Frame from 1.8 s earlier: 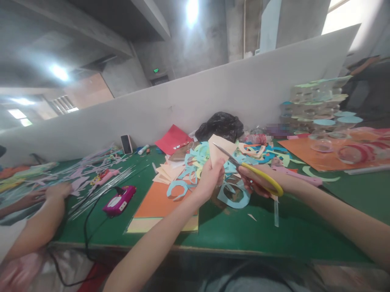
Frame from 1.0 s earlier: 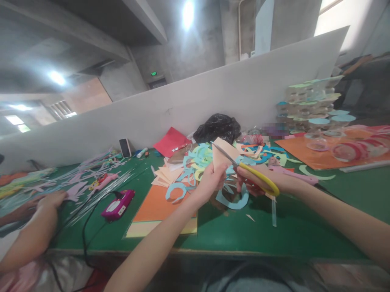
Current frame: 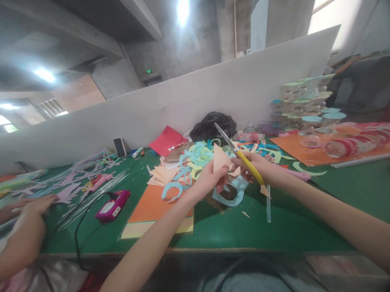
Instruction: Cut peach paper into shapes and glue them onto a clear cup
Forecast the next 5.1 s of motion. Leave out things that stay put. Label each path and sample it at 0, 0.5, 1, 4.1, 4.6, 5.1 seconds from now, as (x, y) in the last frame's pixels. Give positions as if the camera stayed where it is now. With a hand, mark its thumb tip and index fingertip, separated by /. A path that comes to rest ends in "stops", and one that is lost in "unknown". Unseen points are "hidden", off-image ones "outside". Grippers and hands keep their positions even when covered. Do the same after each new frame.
scissors with yellow and red handles: (239, 156) (240, 152) (242, 150) (237, 175) (238, 172) (230, 161)
peach paper square: (221, 160) (218, 160) (202, 151) hidden hidden hidden
left hand: (231, 167)/(226, 168) (219, 156)/(223, 165) (193, 150)/(191, 147) (209, 157)/(206, 162) (188, 146)/(190, 151) (206, 163)/(209, 160)
right hand: (227, 161)/(236, 166) (226, 166)/(237, 164) (227, 161)/(238, 162) (236, 170)/(236, 197) (236, 165)/(238, 193) (226, 167)/(238, 170)

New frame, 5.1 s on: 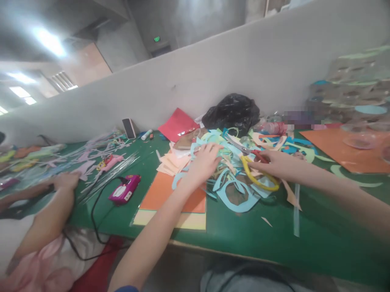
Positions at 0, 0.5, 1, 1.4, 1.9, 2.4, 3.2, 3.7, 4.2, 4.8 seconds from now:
scissors with yellow and red handles: (250, 157) (241, 157) (242, 152) stops
peach paper square: hidden hidden hidden hidden (222, 152) (251, 165) (250, 160) (254, 159) (248, 159) (246, 161)
left hand: (221, 156)/(224, 153) (178, 157)/(175, 152) (176, 157)/(166, 155) (172, 156)/(171, 156) (216, 138)/(210, 145) (249, 155)/(248, 158) (243, 155)/(245, 156) (245, 155)/(254, 158) (251, 157)/(245, 153) (249, 152)/(245, 157)
right hand: (244, 163)/(259, 168) (255, 161)/(252, 162) (260, 171)/(248, 171) (260, 172)/(247, 175) (249, 163)/(242, 162) (253, 156)/(251, 172) (252, 157)/(247, 159) (259, 150)/(250, 159) (253, 153)/(249, 155) (253, 156)/(245, 159)

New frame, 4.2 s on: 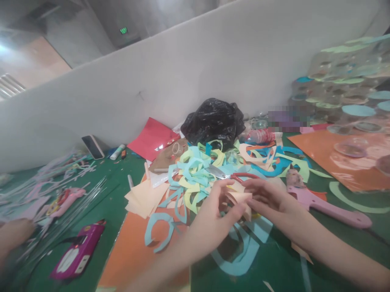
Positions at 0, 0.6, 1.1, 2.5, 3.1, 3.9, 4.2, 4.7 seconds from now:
peach paper square: (240, 200) (238, 204) (237, 211) (251, 218) (244, 212) (237, 205) (235, 203) (236, 208)
left hand: (244, 202)/(236, 186) (241, 193)/(236, 194) (230, 189)/(236, 203) (232, 202)/(237, 205) (232, 198)/(231, 197) (235, 196)/(232, 200) (234, 200)/(235, 203) (235, 199)/(238, 205)
right hand: (246, 196)/(240, 187) (246, 198)/(237, 194) (247, 198)/(243, 205) (252, 205)/(241, 215) (253, 206)/(238, 215) (242, 206)/(245, 219) (240, 204)/(250, 219) (239, 208)/(247, 222)

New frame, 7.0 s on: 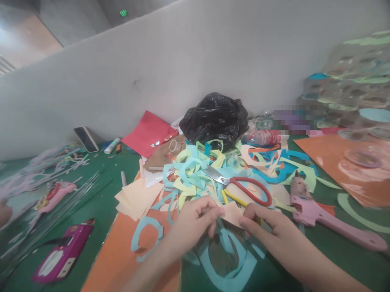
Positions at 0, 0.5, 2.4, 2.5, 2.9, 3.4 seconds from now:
scissors with yellow and red handles: (230, 183) (230, 183) (244, 204) (243, 206) (238, 211) (238, 214)
peach paper square: (232, 214) (235, 228) (186, 181) (188, 181) (193, 180) (195, 179)
left hand: (224, 206)/(217, 220) (236, 222)/(232, 236) (191, 183)/(192, 190) (192, 183)/(192, 190) (196, 185)/(196, 198) (198, 187)/(199, 199)
right hand: (237, 216)/(250, 236) (235, 239)/(238, 250) (237, 218)/(246, 211) (235, 222)/(245, 218) (230, 231)/(244, 226) (232, 232)/(241, 226)

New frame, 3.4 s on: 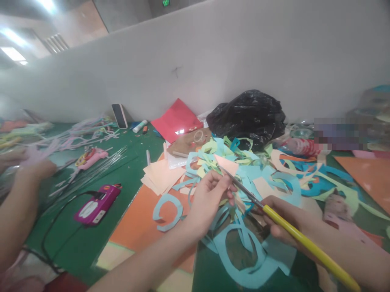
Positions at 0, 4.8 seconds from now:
peach paper square: (227, 167) (238, 185)
left hand: (231, 175)/(226, 187) (238, 184)/(231, 201)

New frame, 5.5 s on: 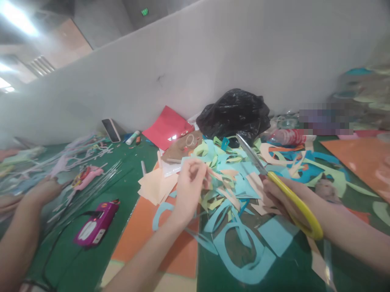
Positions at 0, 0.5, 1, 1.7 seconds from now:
scissors with yellow and red handles: (271, 178) (258, 179) (253, 177) (262, 165)
peach paper square: (204, 168) (215, 166) (226, 165) (255, 179)
left hand: (207, 165)/(203, 168) (230, 177)/(224, 176) (220, 163)/(219, 168) (253, 182)/(250, 174)
right hand: (257, 181)/(266, 197) (260, 184)/(265, 185) (264, 188)/(258, 182) (263, 190)/(258, 184)

